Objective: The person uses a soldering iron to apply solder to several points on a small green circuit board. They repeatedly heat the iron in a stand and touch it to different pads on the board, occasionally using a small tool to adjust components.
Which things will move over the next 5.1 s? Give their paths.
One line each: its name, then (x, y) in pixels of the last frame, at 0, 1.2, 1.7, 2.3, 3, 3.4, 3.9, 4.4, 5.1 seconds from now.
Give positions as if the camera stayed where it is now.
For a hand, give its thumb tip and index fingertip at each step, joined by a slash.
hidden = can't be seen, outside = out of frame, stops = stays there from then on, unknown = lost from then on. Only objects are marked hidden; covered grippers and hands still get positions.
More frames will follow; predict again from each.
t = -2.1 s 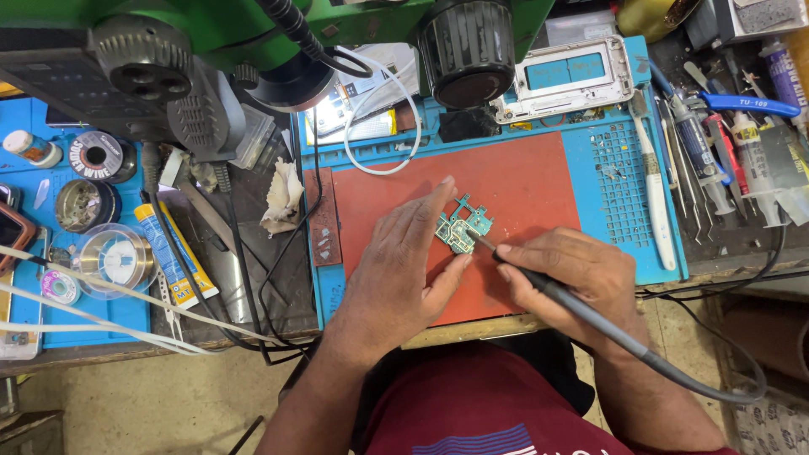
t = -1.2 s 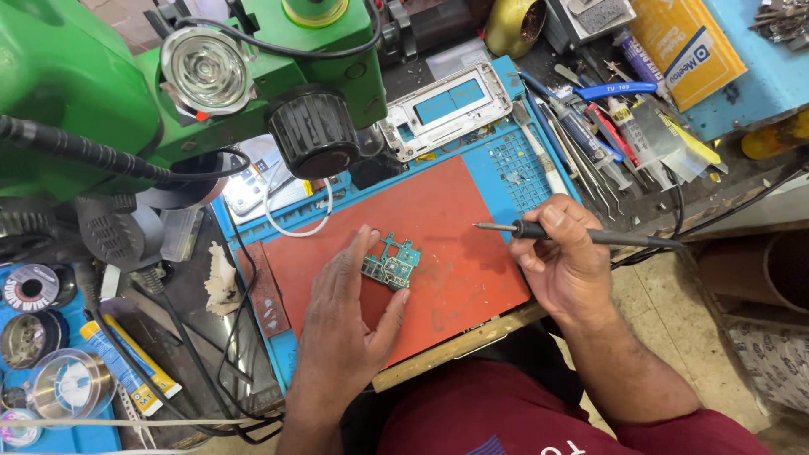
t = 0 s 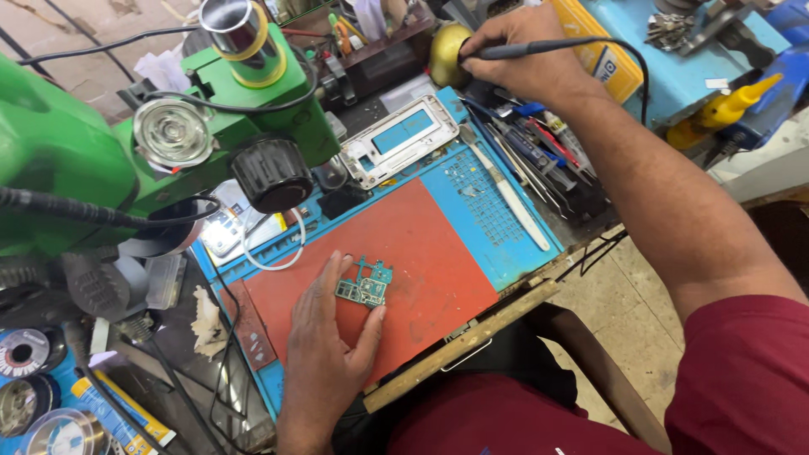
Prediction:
soldering iron with grey-black handle: (503, 52) (559, 242) (519, 253) (506, 257) (499, 268) (500, 270) (500, 273) (500, 274) (620, 204)
flux syringe with dark label: (531, 150) (487, 222) (447, 261) (436, 262) (437, 272) (438, 273) (438, 274) (437, 272) (548, 153)
right hand: (469, 61)/(468, 48) (506, 234)/(511, 208) (482, 257)/(500, 233) (473, 254)/(484, 243) (468, 259)/(479, 259) (468, 258)/(479, 262) (470, 262)/(483, 265) (470, 261)/(483, 264) (588, 180)/(611, 175)

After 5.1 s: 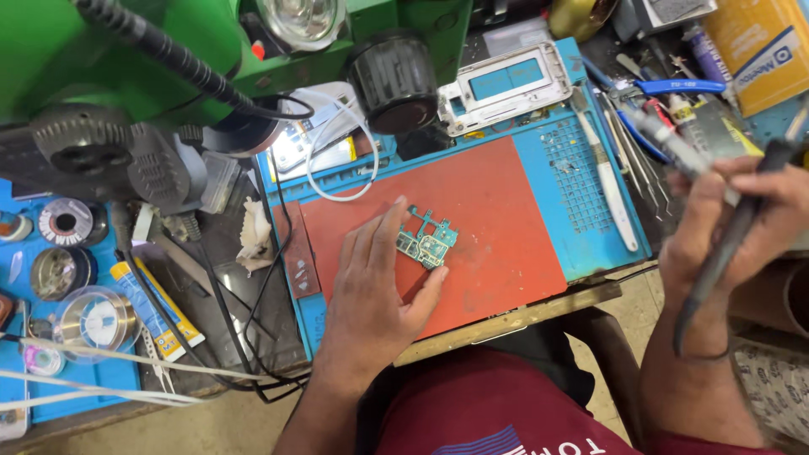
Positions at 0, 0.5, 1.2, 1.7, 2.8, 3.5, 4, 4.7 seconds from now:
soldering iron with grey-black handle: (740, 221) (708, 240) (526, 294) stops
flux syringe with dark label: (670, 143) (630, 113) stops
right hand: (709, 185)/(742, 186) (664, 188)/(661, 169) (486, 278)/(484, 260) stops

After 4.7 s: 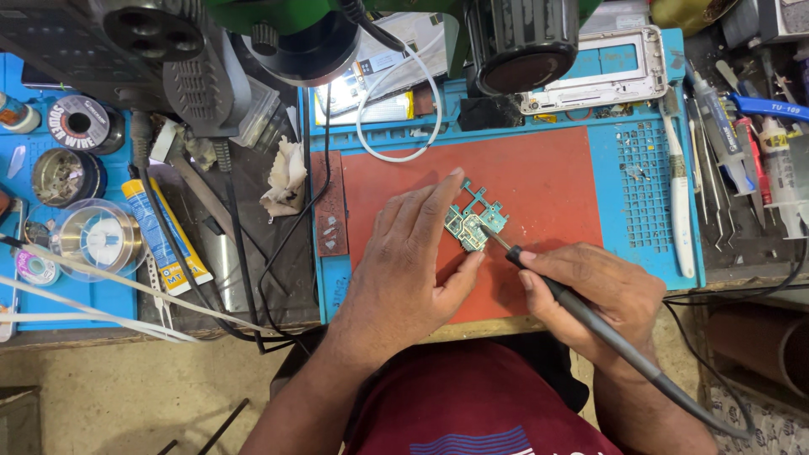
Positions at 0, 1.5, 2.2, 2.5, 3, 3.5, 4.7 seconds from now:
soldering iron with grey-black handle: (568, 300) (564, 301) (567, 301) (567, 303) (563, 302) (586, 306) outside
right hand: (525, 274)/(530, 253) (518, 279)/(523, 256) (522, 275)/(527, 254) (522, 280)/(530, 258) (520, 288)/(522, 264) (533, 281)/(539, 255) (747, 34)/outside

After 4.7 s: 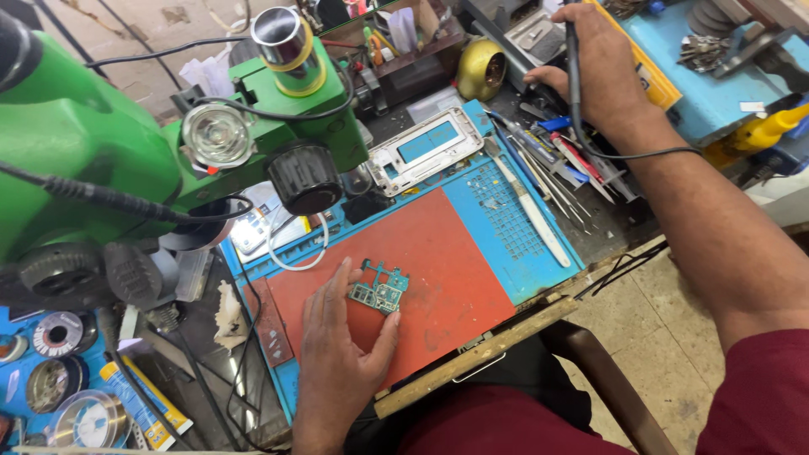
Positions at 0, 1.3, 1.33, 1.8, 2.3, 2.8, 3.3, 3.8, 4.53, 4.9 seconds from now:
soldering iron with grey-black handle: (574, 70) (538, 61) (537, 66) (534, 68) (534, 77) (554, 58) (541, 70) (536, 65) stops
right hand: (531, 80)/(562, 23) (499, 68)/(506, 60) (499, 70)/(504, 60) (498, 75)/(503, 59) (501, 76)/(498, 66) (514, 66)/(519, 60) (507, 76)/(513, 69) (498, 70)/(515, 68) (501, 65)/(512, 59) (496, 72)/(502, 60)

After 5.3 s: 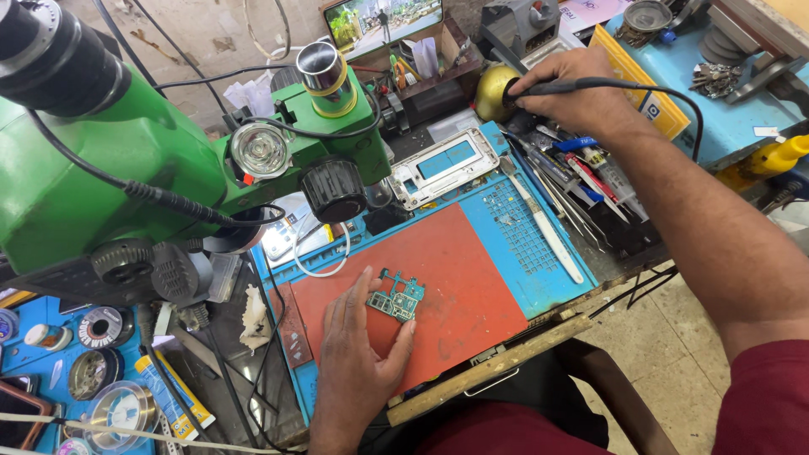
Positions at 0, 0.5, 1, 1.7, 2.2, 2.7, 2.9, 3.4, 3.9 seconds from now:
soldering iron with grey-black handle: (550, 88) (549, 93) (547, 104) (671, 186) (645, 259) (587, 307) (523, 340) (493, 349) (482, 350)
right hand: (513, 98)/(514, 85) (511, 100)/(511, 87) (510, 102)/(509, 92) (640, 173)/(626, 174) (623, 263)/(626, 244) (547, 307)/(536, 285) (489, 337)/(478, 312) (452, 334)/(448, 314) (450, 340)/(440, 316)

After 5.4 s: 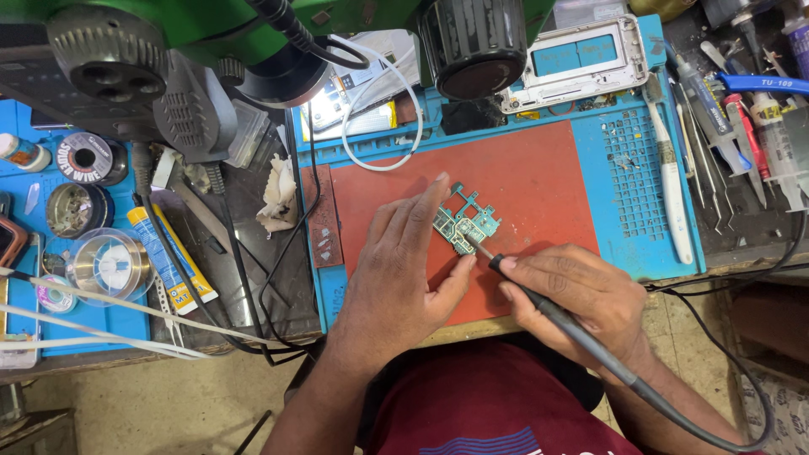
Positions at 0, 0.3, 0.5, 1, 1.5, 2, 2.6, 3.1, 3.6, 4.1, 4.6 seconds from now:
soldering iron with grey-black handle: (546, 307) (582, 303) (581, 292) (586, 289) (582, 293) (577, 290) (574, 295) (580, 286) (570, 289) stops
small green circuit board: (465, 220) (471, 229) (482, 236) stops
left hand: (470, 264)/(440, 174) (461, 270)/(453, 176) (453, 276)/(462, 181) (470, 274)/(463, 176) (469, 276)/(464, 180) (466, 274)/(458, 179) stops
right hand: (505, 286)/(506, 256) (528, 283)/(530, 254) (534, 284)/(532, 256) (541, 284)/(533, 256) (538, 288)/(528, 260) (534, 290)/(524, 263) (534, 290)/(522, 262) (535, 285)/(523, 258) (527, 288)/(518, 260) stops

